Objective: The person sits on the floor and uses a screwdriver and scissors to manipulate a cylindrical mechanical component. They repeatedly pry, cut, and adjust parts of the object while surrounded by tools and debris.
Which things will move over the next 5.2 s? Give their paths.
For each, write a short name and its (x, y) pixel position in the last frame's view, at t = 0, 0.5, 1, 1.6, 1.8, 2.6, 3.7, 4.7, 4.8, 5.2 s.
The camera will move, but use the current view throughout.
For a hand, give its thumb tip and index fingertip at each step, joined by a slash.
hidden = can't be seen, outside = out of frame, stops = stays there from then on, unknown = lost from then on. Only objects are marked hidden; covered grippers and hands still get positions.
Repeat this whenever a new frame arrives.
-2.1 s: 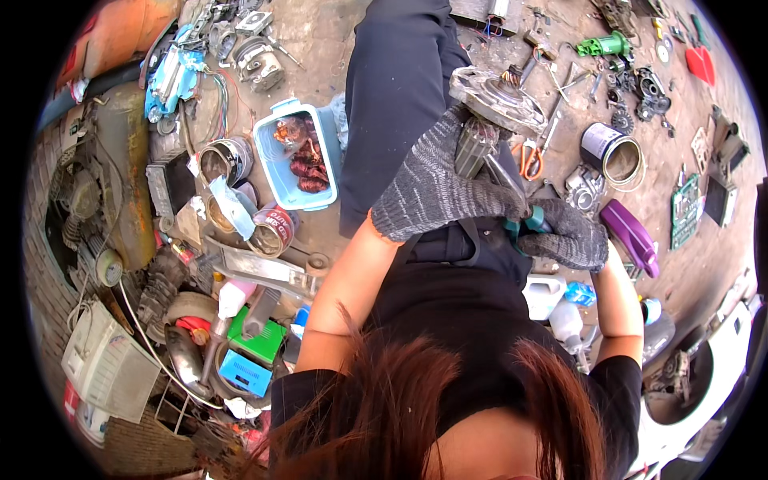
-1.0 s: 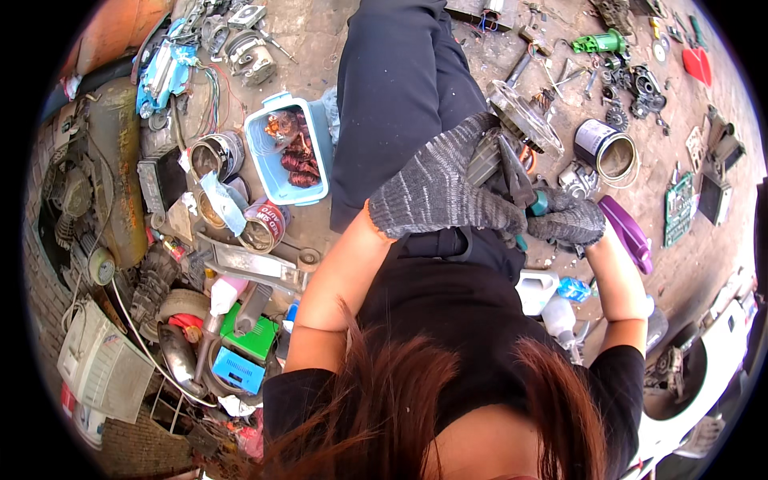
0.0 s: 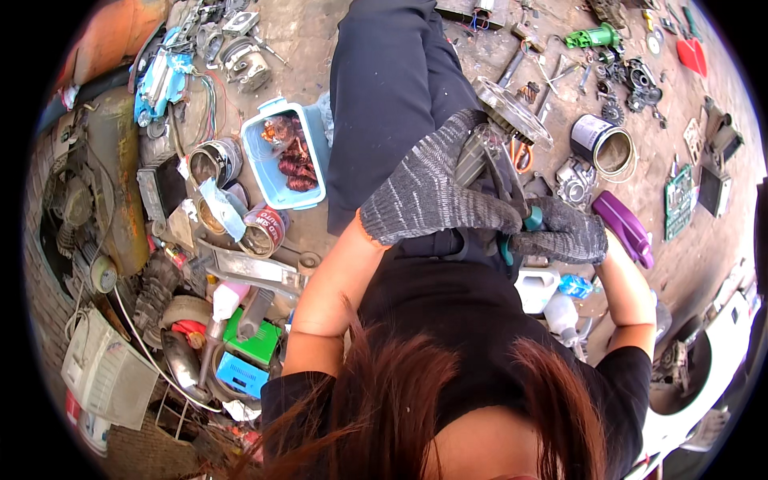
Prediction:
metal motor armature with round flange: (490, 138) (494, 144) (494, 137) (483, 145) (493, 152) (496, 167) (492, 155) (449, 183) (457, 181) (459, 183)
teal-handled long-nose pliers: (514, 202) (522, 204) (525, 201) (513, 204) (506, 215) (510, 210) (502, 207) (503, 244) stops
left hand: (507, 219)/(494, 134) (503, 232)/(508, 135) (504, 219)/(504, 132) (491, 193)/(490, 129) (495, 201)/(498, 129) (488, 252)/(512, 147) (494, 251)/(504, 151) (453, 291)/(479, 193) (459, 291)/(484, 185) unknown
right hand: (516, 247)/(504, 232) (523, 239)/(510, 230) (531, 236)/(512, 233) (506, 228)/(503, 205) (504, 235)/(502, 212) (517, 249)/(504, 243) (497, 242)/(491, 247) (506, 263)/(498, 222) (508, 277)/(496, 238) (512, 281)/(499, 257)

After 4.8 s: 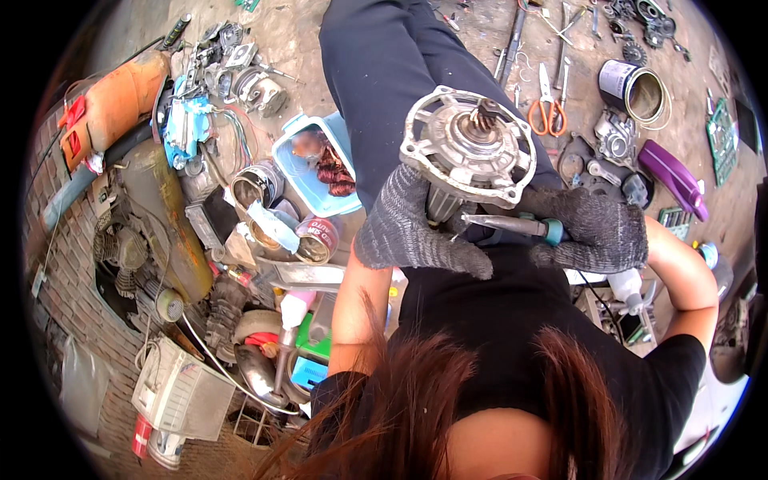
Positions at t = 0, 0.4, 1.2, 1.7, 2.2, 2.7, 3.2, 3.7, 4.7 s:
metal motor armature with round flange: (460, 169) (462, 170) (468, 173) (463, 175) (470, 176) (449, 152) (450, 154) (462, 158) (464, 153)
teal-handled long-nose pliers: (535, 228) (533, 223) (537, 219) (537, 219) (529, 212) (541, 194) stops
right hand: (538, 259)/(521, 218) (544, 263)/(529, 237) (550, 259)/(540, 254) (534, 249)/(525, 203) (537, 233)/(532, 199) (529, 224)/(528, 202) stops

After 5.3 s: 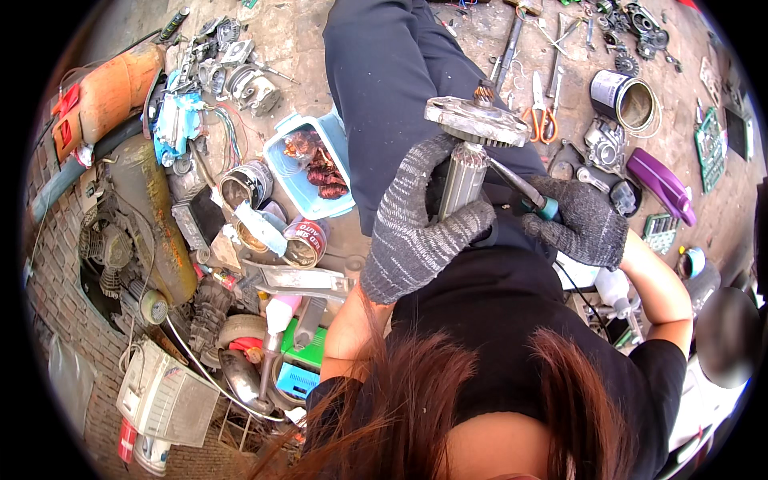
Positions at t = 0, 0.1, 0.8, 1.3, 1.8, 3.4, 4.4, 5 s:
metal motor armature with round flange: (470, 154) (472, 155) (473, 164) (472, 167) (470, 169) (459, 168) (432, 165) (441, 161)
left hand: (484, 216)/(452, 148) (483, 216)/(452, 148) (467, 196)/(456, 152) (476, 206)/(453, 155) (474, 207)/(452, 158) (458, 185)/(435, 161) (398, 175)/(451, 159) (461, 207)/(455, 170)
right hand: (532, 223)/(524, 201) (532, 223)/(524, 201) (527, 230)/(525, 198) (527, 229)/(526, 195) (530, 229)/(519, 195) (526, 229)/(525, 200) (525, 220)/(520, 192) (519, 223)/(519, 180)

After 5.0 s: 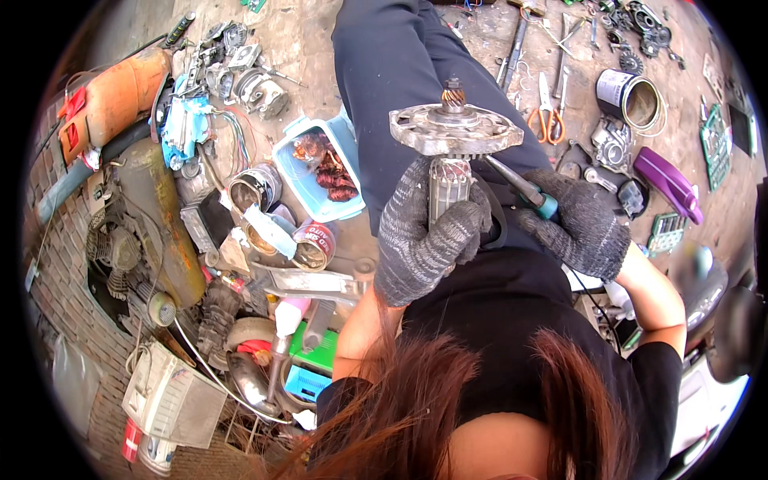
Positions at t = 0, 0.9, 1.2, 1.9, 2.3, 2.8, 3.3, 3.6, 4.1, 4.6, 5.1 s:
metal motor armature with round flange: (451, 161) (445, 165) (441, 165) (454, 154) (478, 146) (465, 144) (462, 151) (455, 138) (446, 112) (456, 90) (470, 80)
teal-handled long-nose pliers: (535, 197) (520, 202) (519, 206) (516, 226) (529, 220) (505, 249) (518, 213) (517, 216) (588, 138) (575, 127) (575, 127)
orange-handled scissors: (545, 110) (545, 110) (545, 110) (545, 110) (545, 110) (545, 110) (545, 110) (545, 110) (545, 110) (544, 107) (552, 86)
left hand: (472, 206)/(465, 170) (464, 208)/(437, 152) (461, 200)/(439, 152) (408, 187)/(454, 158) (461, 169)/(480, 147) (415, 154)/(492, 161) (418, 163)/(488, 169) (407, 149)/(488, 157) (424, 115)/(473, 106) (435, 96)/(471, 105) (474, 92)/(492, 98)
right hand: (529, 223)/(528, 180) (524, 221)/(524, 180) (523, 219)/(532, 192) (510, 262)/(507, 253) (516, 239)/(518, 223) (500, 260)/(495, 226) (526, 226)/(512, 189) (524, 234)/(516, 200) (555, 151)/(564, 153) (536, 128)/(551, 120) (543, 104)/(560, 101)

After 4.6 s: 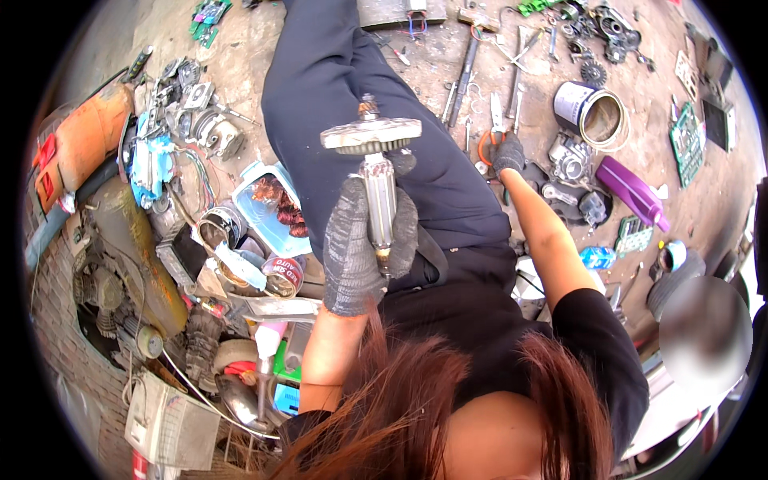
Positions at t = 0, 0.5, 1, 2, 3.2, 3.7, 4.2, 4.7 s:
metal motor armature with round flange: (377, 169) (393, 153) (447, 176) (435, 316) (393, 343) (384, 340) (394, 310) (388, 303)
orange-handled scissors: (496, 132) (501, 118) (461, 173) (494, 322) outside (397, 471) (400, 444) (406, 425)
left hand: (353, 185)/(395, 179) (395, 168)/(416, 169) (451, 198)/(462, 178) (426, 353)/(453, 313) (405, 383)/(372, 316) (408, 373)/(371, 314) (405, 335)/(388, 297) (406, 329)/(390, 291)
right hand: (491, 147)/(508, 136) (496, 127)/(515, 122) (486, 206)/(490, 168) (520, 284)/(476, 210) (471, 389)/(423, 404) (464, 384)/(431, 394) (466, 371)/(431, 365) (461, 353)/(425, 348)

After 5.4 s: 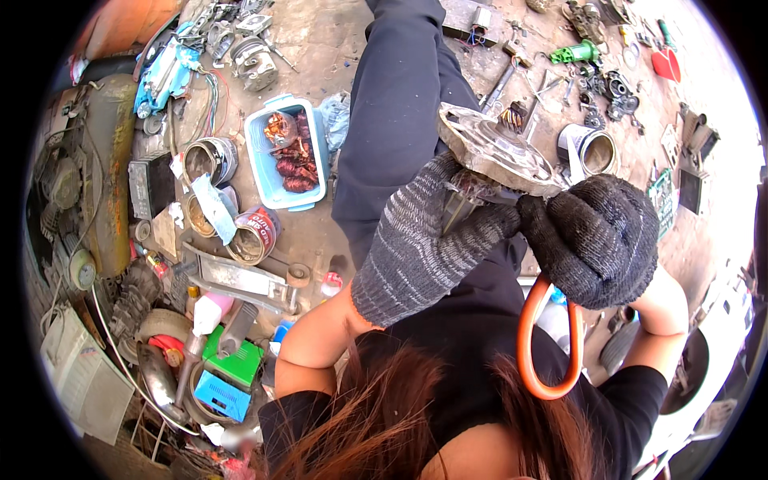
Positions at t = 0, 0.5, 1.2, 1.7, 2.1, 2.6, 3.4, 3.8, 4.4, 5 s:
metal motor armature with round flange: (484, 176) (479, 181) (460, 171) (458, 166) (467, 176) (466, 179) (451, 173) (457, 169) (455, 164) (449, 165)
orange-handled scissors: (560, 274) (554, 281) (526, 256) (523, 249) (543, 271) (540, 272) (519, 254) (528, 254) (523, 250) (493, 229)
left hand: (494, 226)/(475, 161) (495, 225)/(484, 164) (484, 202)/(473, 162) (479, 190)/(468, 166) (494, 217)/(481, 168) (495, 220)/(483, 163) (477, 198)/(468, 168) (483, 197)/(476, 166) (483, 193)/(470, 160) (481, 187)/(472, 155)
right hand: (556, 242)/(529, 220) (555, 251)/(529, 236) (515, 247)/(499, 208) (509, 223)/(493, 193) (532, 242)/(511, 211) (537, 249)/(510, 223) (508, 235)/(492, 210) (518, 228)/(497, 200) (517, 229)/(497, 199) (492, 215)/(486, 197)

